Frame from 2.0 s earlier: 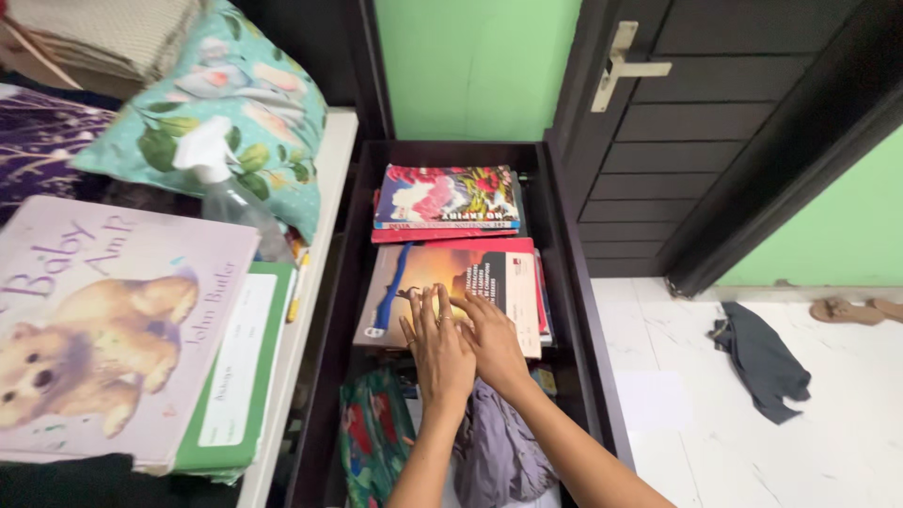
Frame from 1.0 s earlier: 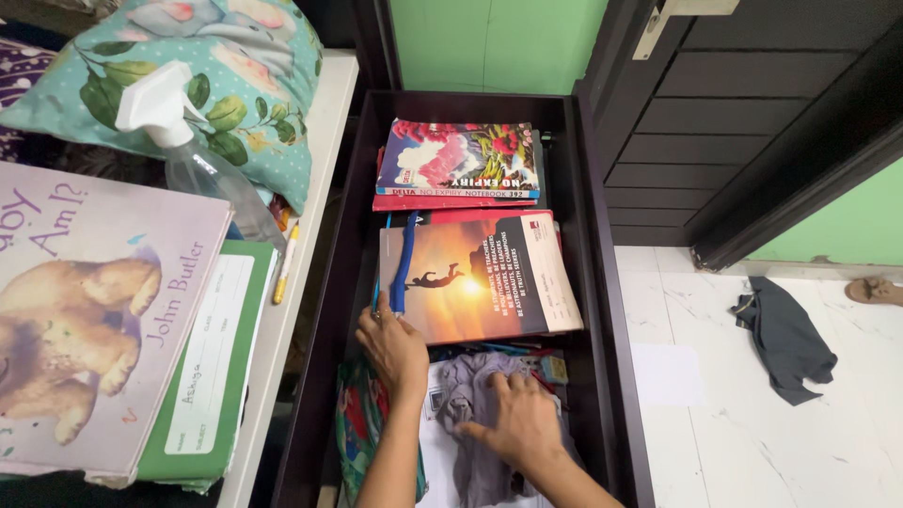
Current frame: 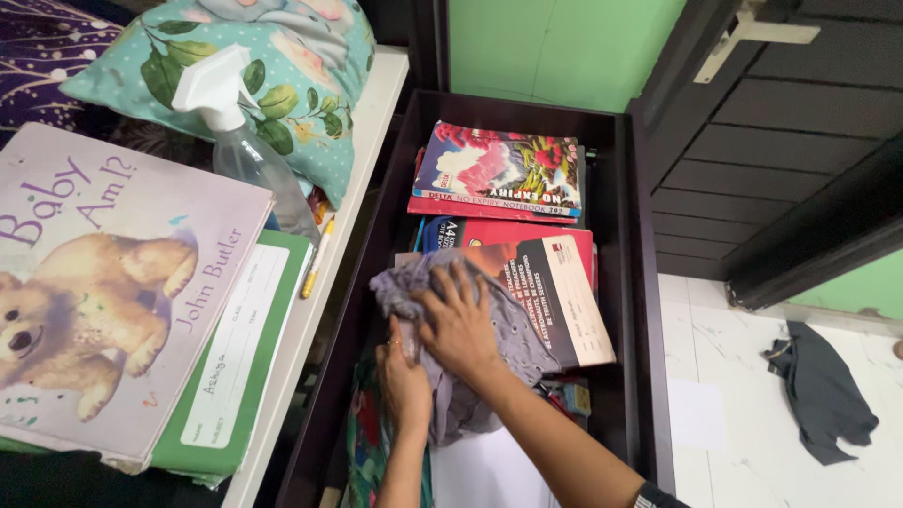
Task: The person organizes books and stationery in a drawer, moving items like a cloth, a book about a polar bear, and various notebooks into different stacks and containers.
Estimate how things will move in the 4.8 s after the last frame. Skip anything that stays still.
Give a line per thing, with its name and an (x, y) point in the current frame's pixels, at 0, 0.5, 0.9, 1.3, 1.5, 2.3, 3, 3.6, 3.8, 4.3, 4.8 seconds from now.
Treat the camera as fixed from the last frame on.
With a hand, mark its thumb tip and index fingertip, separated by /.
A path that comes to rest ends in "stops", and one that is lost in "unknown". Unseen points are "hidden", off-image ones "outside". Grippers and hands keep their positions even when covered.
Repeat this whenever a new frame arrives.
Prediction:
sunset-cover notebook with jumping figure: (508, 306) (491, 310) (498, 305) (496, 299) (494, 306) (500, 283) (500, 287) (503, 287) (508, 288) (498, 289) (503, 283)
grey-purple cloth: (466, 339) (536, 339) (454, 368) (516, 381) (543, 372) (496, 320) (530, 357) (471, 375) (511, 378) (557, 347) (484, 317)
blue zipper strip: (447, 275) (447, 275) (447, 275) (447, 275) (447, 275) (549, 247) (552, 232) stops
left hand: (408, 353)/(392, 321) (402, 346)/(394, 322) (365, 331)/(397, 334) (410, 319)/(391, 311) (410, 317)/(395, 310) (411, 312)/(403, 304) (383, 298)/(403, 298) (385, 294)/(424, 302) (448, 311)/(414, 308) (488, 325)/(465, 301) (450, 316)/(416, 279)
right hand: (423, 322)/(415, 291) (538, 286)/(547, 250) (415, 363)/(409, 322) (502, 362)/(497, 326) (549, 335)/(558, 304) (478, 265)/(484, 231) (537, 314)/(561, 280) (442, 371)/(440, 341) (497, 360)/(499, 329) (562, 289)/(580, 263) (436, 274)/(442, 242)

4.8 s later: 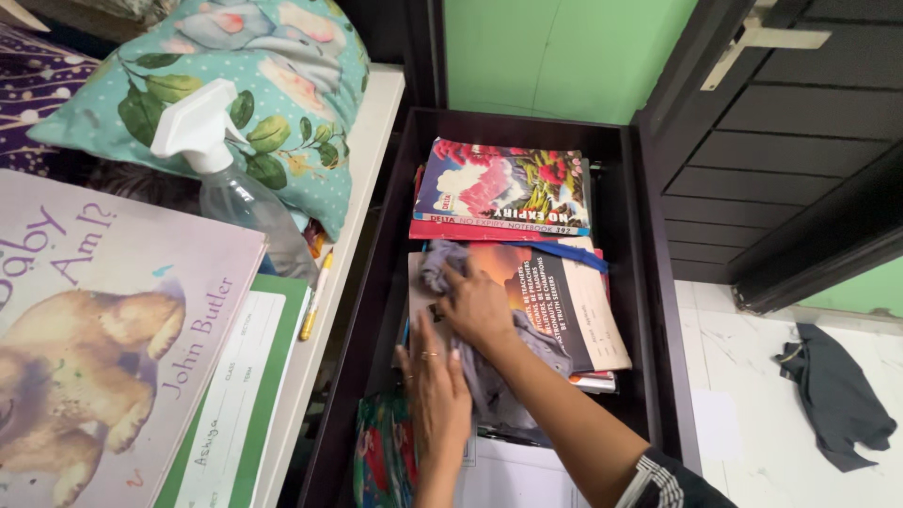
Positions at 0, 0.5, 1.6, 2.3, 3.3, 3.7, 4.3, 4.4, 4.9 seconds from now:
sunset-cover notebook with jumping figure: (514, 310) (507, 328) (495, 343) (496, 341) (495, 343) (496, 341) (478, 355) (478, 356) (499, 339)
grey-purple cloth: (494, 346) (511, 407) (563, 429) (554, 488) outside stops
left hand: (458, 347)/(421, 309) (441, 331)/(404, 304) (453, 320)/(421, 286) (470, 337)/(434, 298) (511, 408)/(514, 360) (500, 433)/(493, 370) (462, 403)/(438, 361) (474, 401)/(441, 367) (492, 394)/(462, 343)
right hand: (442, 300)/(447, 265) (435, 359)/(439, 344) (537, 366)/(553, 322) (530, 423)/(529, 377) (529, 377)/(527, 355) (507, 305)/(511, 269) (512, 322)/(538, 289) (513, 323)/(541, 292) (558, 324)/(553, 283)

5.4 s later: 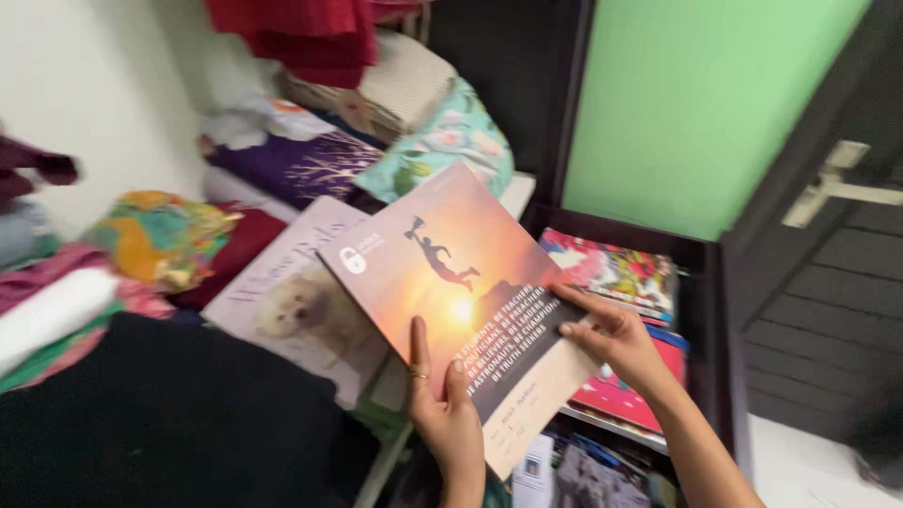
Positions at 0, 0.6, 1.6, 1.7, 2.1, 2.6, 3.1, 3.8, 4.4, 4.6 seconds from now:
sunset-cover notebook with jumping figure: (463, 310) (330, 293) (313, 324) stops
grey-purple cloth: (600, 483) (600, 483) (600, 483) (600, 483) (600, 483) (600, 483) outside (606, 445) (548, 413) (565, 412)
red A4 cartoon notebook: (628, 384) (628, 384) (589, 362) (592, 363) (590, 369) (582, 403) (582, 410) (583, 415) (582, 402) (582, 400)
left hand: (457, 364)/(418, 319) (346, 322)/(280, 313) (551, 392)/(553, 359) (554, 401)/(554, 369) (541, 412)/(533, 379) (518, 405)/(496, 375) (506, 421)/(487, 380) (511, 423)/(499, 380) (505, 426)/(492, 398) (507, 429)/(492, 393)
right hand: (562, 332)/(556, 290) (401, 286)/(383, 248) (562, 402)/(563, 379) (573, 412)/(578, 384) (569, 431)/(585, 387) (594, 475)/(572, 429) outside/(618, 507) (610, 395)/(625, 373) (499, 405)/(505, 386) (533, 393)/(535, 375)

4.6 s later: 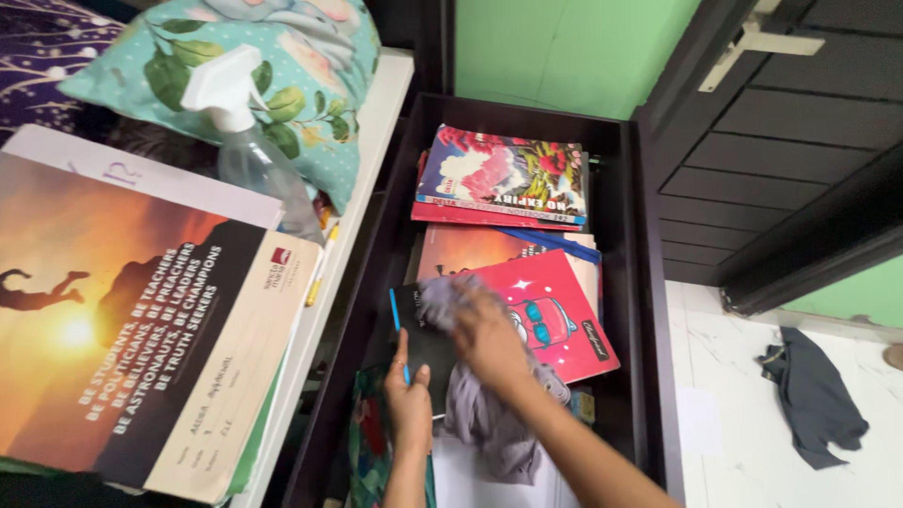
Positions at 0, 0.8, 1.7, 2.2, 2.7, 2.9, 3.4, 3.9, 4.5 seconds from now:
grey-purple cloth: (491, 381) (472, 414) (534, 451) outside stops
red A4 cartoon notebook: (505, 327) (507, 325) (506, 321) (477, 309) (527, 288) (567, 263) (218, 200) (47, 321) (50, 337)
left hand: (428, 369)/(405, 334) (390, 326)/(406, 318) (433, 341)/(412, 298) (447, 367)/(411, 325) (457, 371)/(350, 351) (454, 352)/(388, 297) (285, 417)/(192, 387) (215, 426)/(112, 433) (279, 376)/(146, 414)
right hand: (451, 331)/(450, 309) (449, 389)/(442, 364) (566, 434)/(567, 415) (507, 389)/(509, 363) (561, 350)/(571, 315) (618, 330)/(628, 288) (438, 232)/(438, 161) (187, 236)/(178, 187) (201, 262)/(187, 227)

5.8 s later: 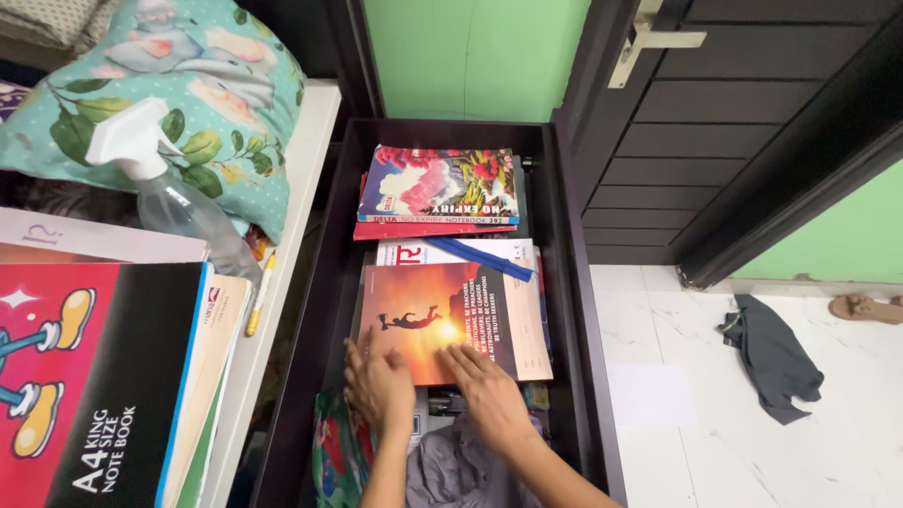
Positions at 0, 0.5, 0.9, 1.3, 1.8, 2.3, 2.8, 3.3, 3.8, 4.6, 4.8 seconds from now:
grey-purple cloth: (466, 466) (468, 465) (489, 393) (457, 363) (406, 384) (422, 363) (463, 345) (478, 361) (495, 357) (445, 338) (418, 354)
sunset-cover notebook with jumping figure: (454, 323) (463, 334) (448, 335) (448, 317) (442, 313) (439, 304) (437, 311) (436, 315) (439, 307) (434, 303) (423, 298)
left hand: (393, 351)/(372, 323) (393, 382)/(356, 341) (380, 371)/(360, 349) (385, 377)/(374, 340) (334, 361)/(373, 342) (354, 339)/(379, 338) (396, 351)/(358, 333) (411, 349)/(398, 313) (398, 357)/(394, 311) (354, 350)/(345, 317) (346, 344)/(322, 310)
right hand: (469, 387)/(446, 341) (500, 468)/(520, 425) (518, 317)/(535, 295) (442, 303)/(447, 262) (399, 371)/(391, 347) (381, 330)/(374, 303) (462, 291)/(461, 260) (448, 341)/(448, 312) (516, 326)/(516, 303) (394, 288)/(396, 265) (372, 340)/(368, 313)

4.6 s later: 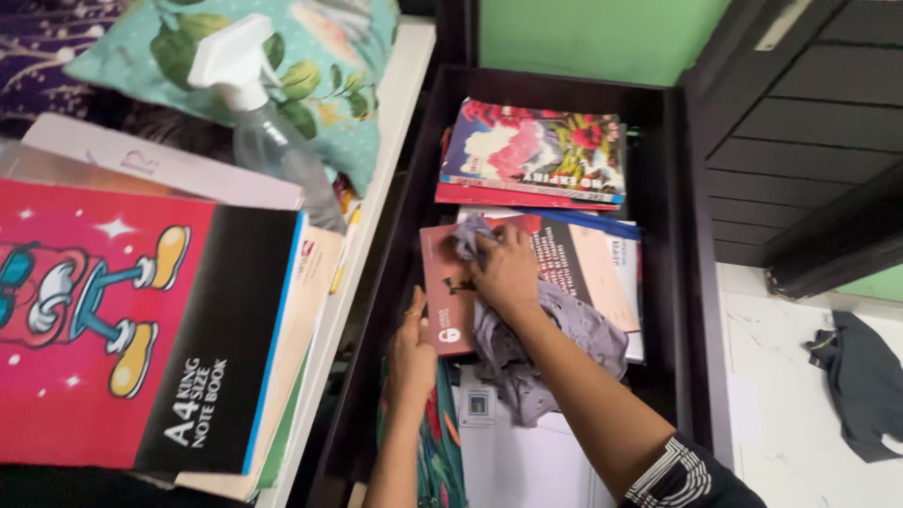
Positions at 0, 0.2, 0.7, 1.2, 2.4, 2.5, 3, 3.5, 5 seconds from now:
grey-purple cloth: (536, 327) (503, 341) (535, 393) (611, 420) outside stops
sunset-cover notebook with jumping figure: (525, 286) (522, 280) (526, 283) (527, 289) (519, 291) (511, 295) (504, 294) (492, 226) (71, 306)
left hand: (421, 319)/(415, 284) (417, 314)/(395, 275) (467, 313)/(466, 274) (538, 345)/(541, 304) (518, 358)/(491, 323) (521, 348)/(499, 314) (515, 332)/(478, 289) (510, 325)/(478, 247) (205, 314)/(98, 305)
right hand: (471, 261)/(475, 236) (443, 313)/(441, 284) (499, 371)/(499, 341) (591, 380)/(606, 356) (526, 350)/(520, 317) (517, 347)/(514, 325) (558, 322)/(554, 302) (558, 298)/(563, 252) (224, 317)/(246, 245)

